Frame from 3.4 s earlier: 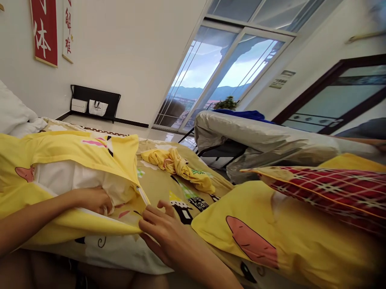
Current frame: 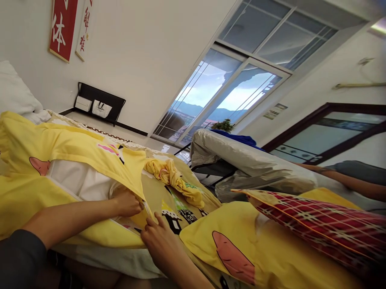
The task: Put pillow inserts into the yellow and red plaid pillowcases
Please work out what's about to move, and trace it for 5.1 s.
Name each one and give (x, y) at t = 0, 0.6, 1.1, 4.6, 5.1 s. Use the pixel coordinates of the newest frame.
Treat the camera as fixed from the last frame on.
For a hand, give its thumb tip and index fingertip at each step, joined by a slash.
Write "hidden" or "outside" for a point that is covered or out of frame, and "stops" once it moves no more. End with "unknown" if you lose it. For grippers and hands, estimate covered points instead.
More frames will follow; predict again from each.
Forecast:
yellow rabbit-print pillowcase: (78, 177) (77, 174) (79, 178) (83, 189) (80, 188)
white pillow insert: (81, 182) (82, 179) hidden (85, 194) (83, 185)
left hand: (135, 207)/(134, 209) (145, 204)/(136, 210) unknown
right hand: (147, 237)/(144, 240) (146, 226)/(144, 229) (150, 230)/(152, 237) (157, 244)/(151, 240) (157, 230)/(159, 213)

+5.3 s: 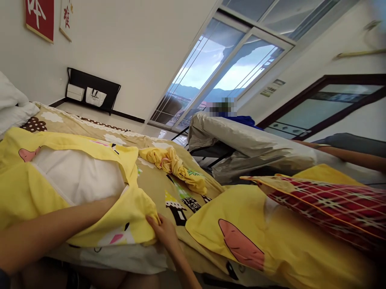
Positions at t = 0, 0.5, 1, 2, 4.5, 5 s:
yellow rabbit-print pillowcase: (75, 185) (79, 193) (82, 197) (91, 195) (92, 190) (90, 190)
white pillow insert: (80, 181) (77, 170) (79, 172) (77, 173) (92, 187) (93, 186)
right hand: (150, 215)/(150, 219) (161, 228)/(155, 232) unknown

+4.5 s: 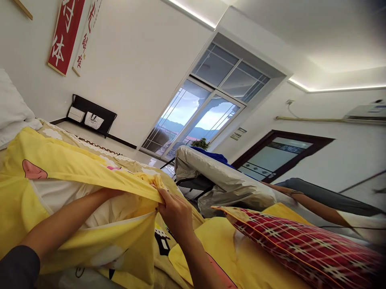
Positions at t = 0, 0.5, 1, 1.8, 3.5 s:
yellow rabbit-print pillowcase: (81, 205) (81, 204) (83, 204) (82, 206) (79, 185)
white pillow insert: (81, 202) (82, 202) (83, 201) (79, 200) (74, 184)
right hand: (165, 199)/(155, 193) (161, 200)/(153, 192) (160, 198)/(154, 189) (158, 199)/(151, 188) (129, 168)/(124, 167)

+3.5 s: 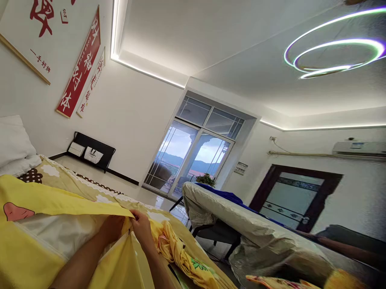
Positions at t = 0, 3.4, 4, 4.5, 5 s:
yellow rabbit-print pillowcase: (69, 237) (128, 226) (159, 232) (80, 271) (66, 281)
white pillow insert: (63, 234) (119, 271) outside (94, 248) (94, 236)
left hand: (121, 225)/(127, 218) (26, 104)/(25, 108) (1, 90)/outside (66, 182)/(67, 175) (58, 224)/(57, 226)

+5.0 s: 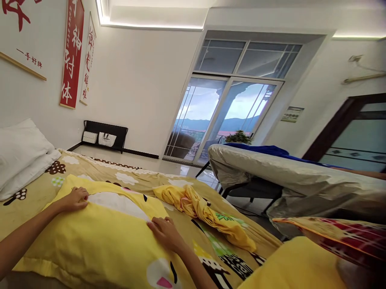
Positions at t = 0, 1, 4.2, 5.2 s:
yellow rabbit-print pillowcase: (103, 237) (108, 231) (106, 223) (111, 228)
left hand: (86, 200)/(86, 202) (83, 188)/(81, 192) (69, 183)/(61, 188) unknown
right hand: (148, 219)/(152, 227) (155, 214)/(158, 225) unknown

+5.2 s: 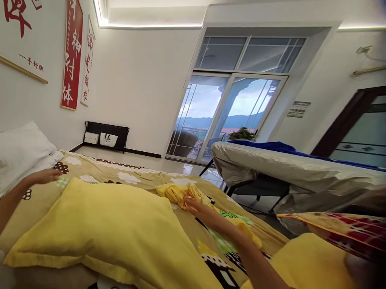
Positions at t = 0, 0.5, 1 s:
right hand: (184, 206)/(180, 203) (126, 208)/(126, 201) (152, 189)/(153, 187)

